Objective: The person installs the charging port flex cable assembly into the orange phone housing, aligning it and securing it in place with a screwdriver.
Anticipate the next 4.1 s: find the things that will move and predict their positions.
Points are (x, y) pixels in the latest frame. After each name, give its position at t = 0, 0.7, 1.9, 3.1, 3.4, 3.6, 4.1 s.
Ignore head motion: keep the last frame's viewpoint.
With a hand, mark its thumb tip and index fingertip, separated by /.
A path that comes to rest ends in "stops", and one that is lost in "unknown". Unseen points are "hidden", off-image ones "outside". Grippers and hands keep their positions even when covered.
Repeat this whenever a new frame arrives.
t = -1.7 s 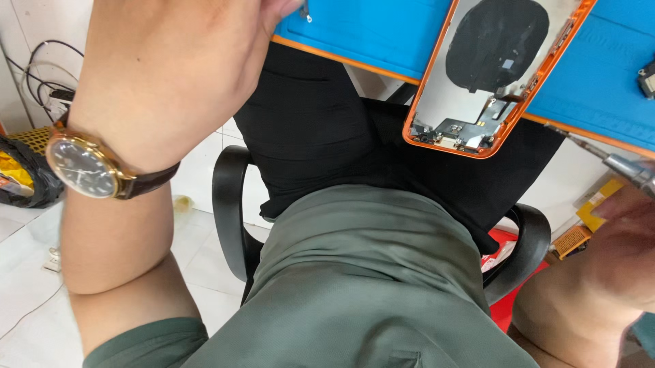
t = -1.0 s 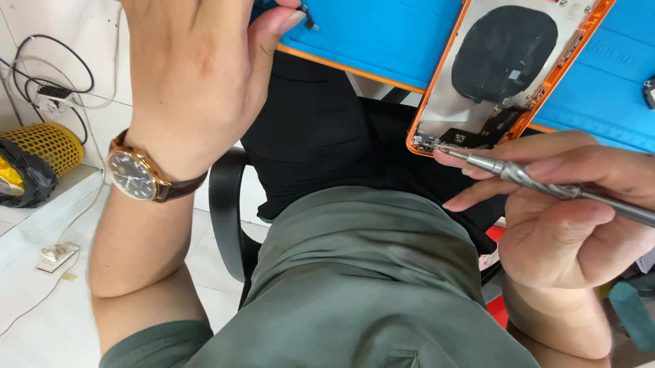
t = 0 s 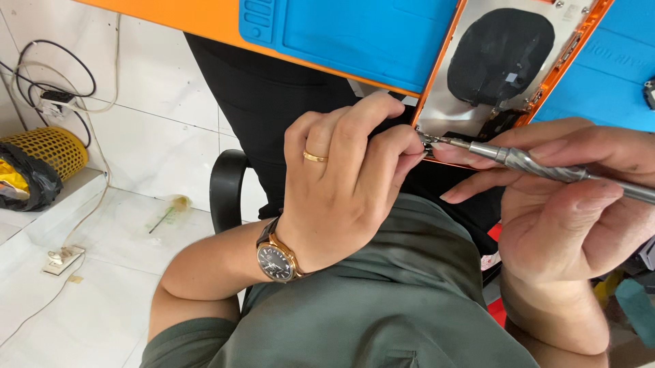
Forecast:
silver screwdriver with blue cap: (561, 173) (585, 182) (601, 201) (595, 218) (597, 213) (598, 214) (586, 213)
left hand: (412, 132)/(405, 142) (411, 141)/(415, 145) (427, 168)/(420, 156) (450, 165)/(454, 160) (439, 164)/(449, 161) (451, 174)/(449, 162) (430, 175)/(406, 160)
right hand: (612, 185)/(553, 145) (644, 210)/(582, 152) (652, 240)/(603, 181) outside/(614, 194) outside/(604, 198) outside/(601, 198) outside/(598, 193)

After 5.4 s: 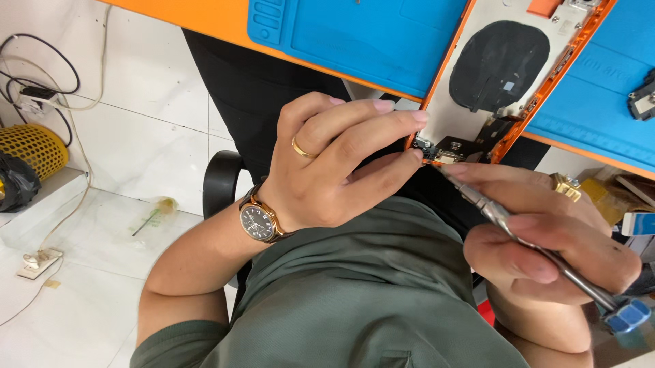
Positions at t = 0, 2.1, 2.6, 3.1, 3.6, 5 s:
orange phone housing: (501, 64) (520, 87) (530, 87) (519, 70) stops
silver screwdriver with blue cap: (522, 235) hidden hidden hidden (482, 202) (576, 262)
left hand: (408, 137)/(421, 154) (432, 175)/(434, 159) (443, 171)/(439, 158) (428, 167)/(436, 151) (415, 163)/(432, 154) (447, 164)/(449, 157)

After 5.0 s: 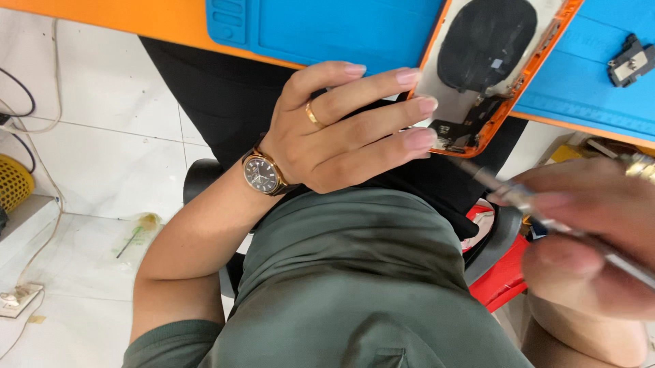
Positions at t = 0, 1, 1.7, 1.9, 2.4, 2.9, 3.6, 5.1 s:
orange phone housing: (489, 43) (455, 60) (438, 64) (438, 63) (450, 61) (458, 52) (478, 39) (478, 40)
silver screwdriver with blue cap: (558, 225) (501, 212) (502, 195) (492, 200) (472, 181) (591, 289) (429, 213) (421, 207)
left hand: (426, 144)/(427, 137) (419, 141)/(426, 134) (409, 135)/(410, 133) (420, 133)/(412, 131) (434, 152)/(409, 156) (411, 142)/(401, 149) (382, 125)/(410, 114) (391, 134)/(406, 113)
right hand: (561, 241)/(551, 203) (455, 202)/(460, 160) (451, 182)/(448, 153) (447, 193)/(447, 148) (446, 204)/(501, 183) (523, 266)/(545, 248) (438, 158)/(409, 146) (429, 150)/(401, 135)

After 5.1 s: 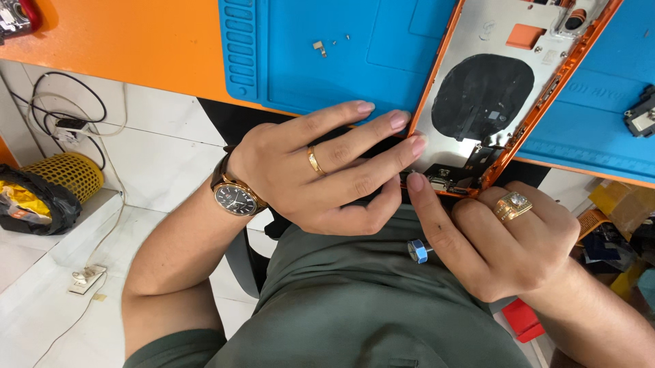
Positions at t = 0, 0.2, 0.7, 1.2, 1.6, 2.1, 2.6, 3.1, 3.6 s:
orange phone housing: (485, 94) (489, 96) (491, 98) (484, 97) (484, 99) (480, 96) (481, 95) (479, 96) (471, 97)
silver screwdriver with blue cap: (426, 249) (430, 252) (428, 250) (428, 257) (426, 253) (501, 288) (428, 250) (426, 249) (415, 249)
left hand: (397, 179)/(412, 160) (398, 185)/(411, 168) (401, 189)/(410, 178) (400, 197)/(406, 178) (405, 197)/(414, 168) (404, 195)/(410, 174) (398, 190)/(409, 169) (394, 193)/(407, 168) (384, 198)/(395, 173)
right hand: (436, 194)/(411, 176) (436, 194)/(415, 178) (429, 192)/(418, 178) (432, 196)/(418, 184) (439, 196)/(417, 186) (487, 228)/(491, 206) (437, 191)/(417, 179) (431, 193)/(418, 176) (428, 198)/(408, 176)

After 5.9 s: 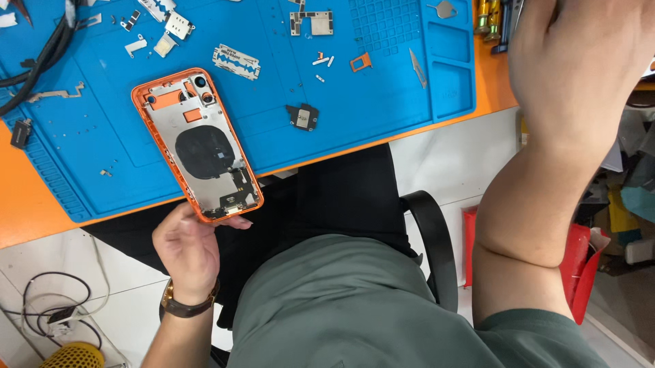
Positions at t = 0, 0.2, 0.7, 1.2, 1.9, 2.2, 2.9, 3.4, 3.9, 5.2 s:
orange phone housing: (199, 146) (202, 151) (217, 152) (227, 193) (184, 83) (197, 88) (195, 86) (195, 87) (244, 75) (207, 93)
yellow and gold screwdriver: hidden hidden hidden (491, 113) (358, 81) (361, 72) (361, 67) (356, 64) (318, 125) (241, 149)
left hand: (187, 223)/(219, 203) (203, 220)/(227, 210) (193, 187)/(223, 216) (203, 231)/(219, 223) (175, 132)/(172, 123) (180, 134)/(178, 130) (181, 131)/(177, 127) (181, 131)/(178, 126) (183, 142)/(191, 116) (189, 136)/(175, 109)
right hand: outside/(567, 9) (503, 17)/(509, 19) unknown

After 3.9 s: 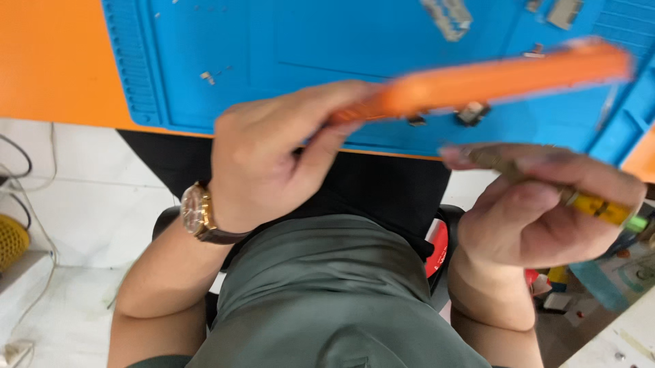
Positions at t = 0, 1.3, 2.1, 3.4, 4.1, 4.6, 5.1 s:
orange phone housing: (481, 84) (434, 88) (408, 57) (417, 56) (414, 61) (412, 66) (398, 64)
yellow and gold screwdriver: (563, 194) (438, 170) (421, 100) (435, 107) (419, 126) (570, 208) (620, 123)
left hand: (340, 116)/(371, 93) (346, 110)/(373, 83) (350, 102)/(358, 56) (355, 101)/(359, 64) (354, 105)/(356, 70) (350, 108)/(352, 82) (351, 107)/(343, 96)
right hand: (543, 180)/(539, 162) (395, 152)/(418, 131) (436, 107)/(460, 59) (449, 119)/(477, 87) (420, 128)/(443, 110) (614, 232)/(577, 235) (548, 128)/outside

